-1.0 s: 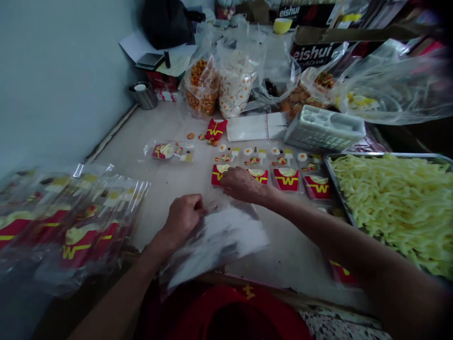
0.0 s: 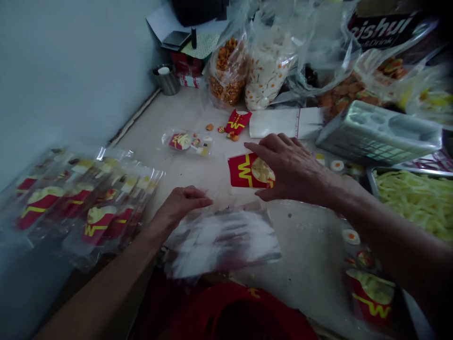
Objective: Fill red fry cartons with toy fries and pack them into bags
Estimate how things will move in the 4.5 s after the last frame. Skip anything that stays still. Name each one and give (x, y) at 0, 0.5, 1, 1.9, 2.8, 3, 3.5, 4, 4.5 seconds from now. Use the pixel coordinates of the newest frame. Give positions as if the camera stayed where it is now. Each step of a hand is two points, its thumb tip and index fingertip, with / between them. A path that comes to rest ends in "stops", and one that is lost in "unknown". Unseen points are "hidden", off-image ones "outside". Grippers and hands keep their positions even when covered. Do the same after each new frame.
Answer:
toy fries set in clear tray: (260, 172) (281, 180) (262, 197) (251, 223) (252, 219) (252, 217) (245, 214) (221, 185) (194, 167)
stack of clear plastic bags: (223, 242) (223, 245) (225, 242) (214, 247) (215, 248) (215, 245) (208, 231) (208, 231) (230, 238)
left hand: (213, 201)/(207, 201) (232, 211)/(221, 203) (228, 198)/(219, 187) (239, 208)/(245, 204) (235, 219)/(240, 203) (232, 209)/(235, 204) (249, 220)/(253, 223) (251, 216)/(258, 213) (232, 220)/(229, 202)
right hand: (255, 190)/(244, 144) (272, 197)/(273, 154) (259, 212)/(255, 175) (249, 241)/(244, 198) (253, 251)/(278, 224) (254, 250)/(279, 224) (278, 245)/(275, 222) (249, 210)/(251, 217) (241, 175)/(236, 169)

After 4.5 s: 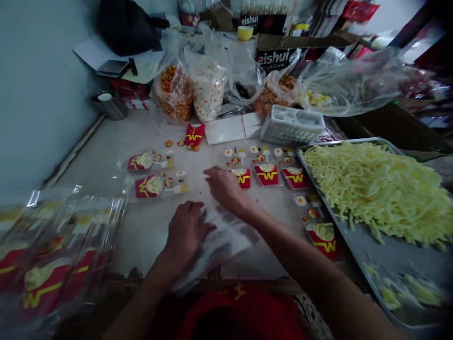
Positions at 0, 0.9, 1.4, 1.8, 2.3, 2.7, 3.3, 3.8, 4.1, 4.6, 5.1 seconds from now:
toy fries set in clear tray: (239, 171) (223, 172) (250, 179) (256, 180) (249, 178) (243, 189) (242, 214) (242, 230) (234, 229) (241, 225) (238, 222)
stack of clear plastic bags: (216, 244) (209, 248) (209, 244) (210, 246) (211, 244) (212, 247) (208, 250) (198, 256) stops
left hand: (211, 224)/(204, 208) (203, 210)/(197, 207) (205, 209)/(202, 214) (211, 213)/(210, 216) (217, 208)/(205, 209) (223, 213)/(212, 205) (210, 202)/(203, 206) (221, 226)/(228, 221) (215, 208)/(222, 202) (219, 232)/(221, 213) (217, 219)/(219, 214)
right hand: (208, 179)/(202, 176) (233, 178)/(208, 168) (249, 193)/(234, 159) (252, 195)/(242, 158) (243, 193)/(235, 154) (239, 202)/(231, 166) (240, 223)/(225, 195) (242, 245)/(222, 215) (229, 250)/(227, 202) (255, 254)/(253, 219) (247, 250)/(250, 218)

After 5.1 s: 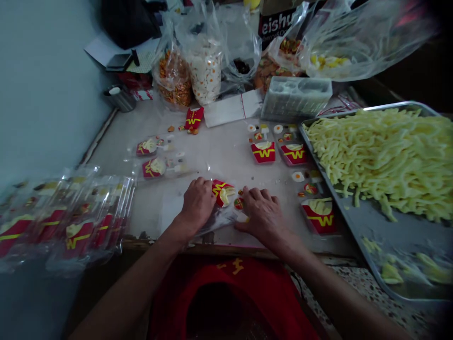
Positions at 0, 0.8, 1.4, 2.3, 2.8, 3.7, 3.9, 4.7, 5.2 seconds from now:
toy fries set in clear tray: (232, 198) (229, 195) (219, 189) (155, 150) (148, 149) stops
toy fries set in clear tray: (262, 145) (262, 145) (262, 145) (262, 145) (261, 148) (250, 167) (250, 160) (261, 150) (265, 153)
stack of clear plastic bags: (188, 215) (188, 215) (188, 215) (199, 213) (208, 215) (205, 214) (204, 212) (205, 211) (208, 213)
left hand: (210, 193)/(212, 190) (232, 194)/(231, 198) (220, 190)/(221, 192) (174, 192)/(174, 186) (222, 195)/(218, 178) (201, 175)/(198, 180) (200, 173)/(195, 177) (214, 173)/(216, 178) (226, 177)/(218, 179)
right hand: (237, 221)/(241, 193) (240, 220)/(245, 192) (247, 200)/(261, 175) (164, 140)/(176, 147) (251, 146)/(251, 147) (256, 171)/(229, 162) (244, 169)/(225, 138) (244, 161)/(240, 121) (252, 162)/(245, 124)

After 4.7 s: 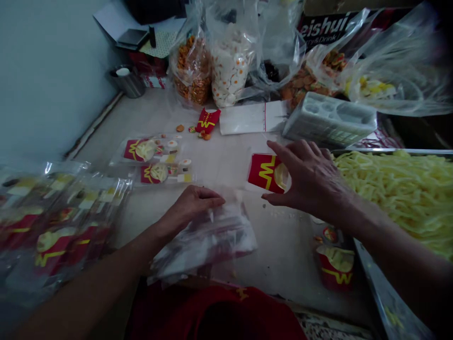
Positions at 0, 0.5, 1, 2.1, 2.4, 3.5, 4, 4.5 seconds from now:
toy fries set in clear tray: (280, 177) (285, 181) (265, 195) (233, 234) (232, 235) (218, 235) (164, 193) (168, 160)
stack of clear plastic bags: (206, 240) (208, 242) (206, 241) (183, 246) (183, 246) (183, 246) (183, 246) (204, 234)
left hand: (226, 201)/(225, 204) (237, 206)/(227, 205) (232, 207)/(224, 196) (209, 232)/(214, 213) (213, 240)/(214, 216) (231, 241)/(236, 243) (197, 239)/(201, 228) (205, 220)/(198, 194)
right hand: (263, 193)/(269, 145) (272, 194)/(275, 152) (252, 207)/(252, 168) (229, 262)/(240, 209) (241, 260)/(251, 229) (252, 252)/(252, 260) (211, 200)/(209, 211) unknown

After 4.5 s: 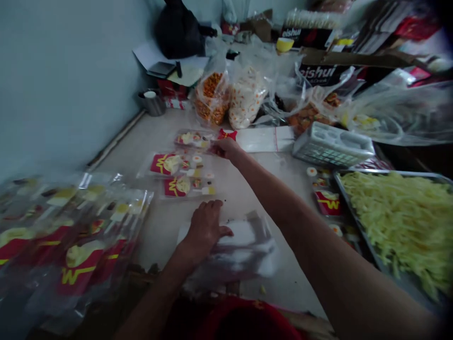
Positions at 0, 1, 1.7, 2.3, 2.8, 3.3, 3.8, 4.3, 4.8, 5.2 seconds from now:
toy fries set in clear tray: (205, 174) (199, 141) stops
toy fries set in clear tray: (339, 237) (352, 263) (331, 236) (316, 213) (299, 244) (298, 235) (293, 255) (273, 254) (276, 260) (280, 263)
stack of clear plastic bags: (226, 250) hidden (233, 253) (240, 261) (231, 260) (231, 261) (229, 264) (214, 266) stops

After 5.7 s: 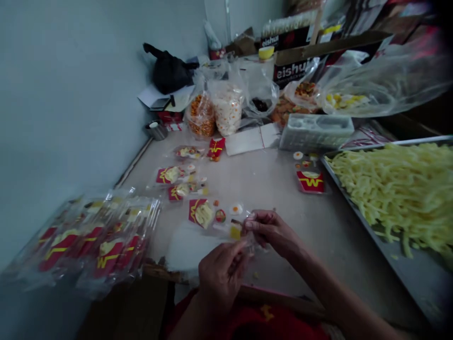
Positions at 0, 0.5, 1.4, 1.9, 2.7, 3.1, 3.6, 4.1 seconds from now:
toy fries set in clear tray: (309, 176) (309, 176) (287, 190) (279, 200) (286, 182) (287, 187) (277, 195) (267, 228)
toy fries set in clear tray: (214, 217) (181, 157) (183, 153) stops
stack of clear plastic bags: (200, 251) (219, 240) (219, 247) (218, 239) (223, 234) (227, 234) (225, 229) (211, 247)
left hand: (245, 252)/(248, 243) (212, 215)/(211, 206) (227, 198)/(221, 201) (229, 207)/(225, 211) (242, 203)/(234, 205) (251, 206)/(242, 205) (248, 196)/(236, 189) (241, 225)/(245, 220)
right hand: (245, 223)/(246, 230) (193, 156)/(199, 159) (289, 210)/(284, 202) (287, 212)/(262, 192) (275, 195)/(272, 160) (277, 198)/(276, 163) (271, 206)/(261, 175) (268, 240)/(249, 212)

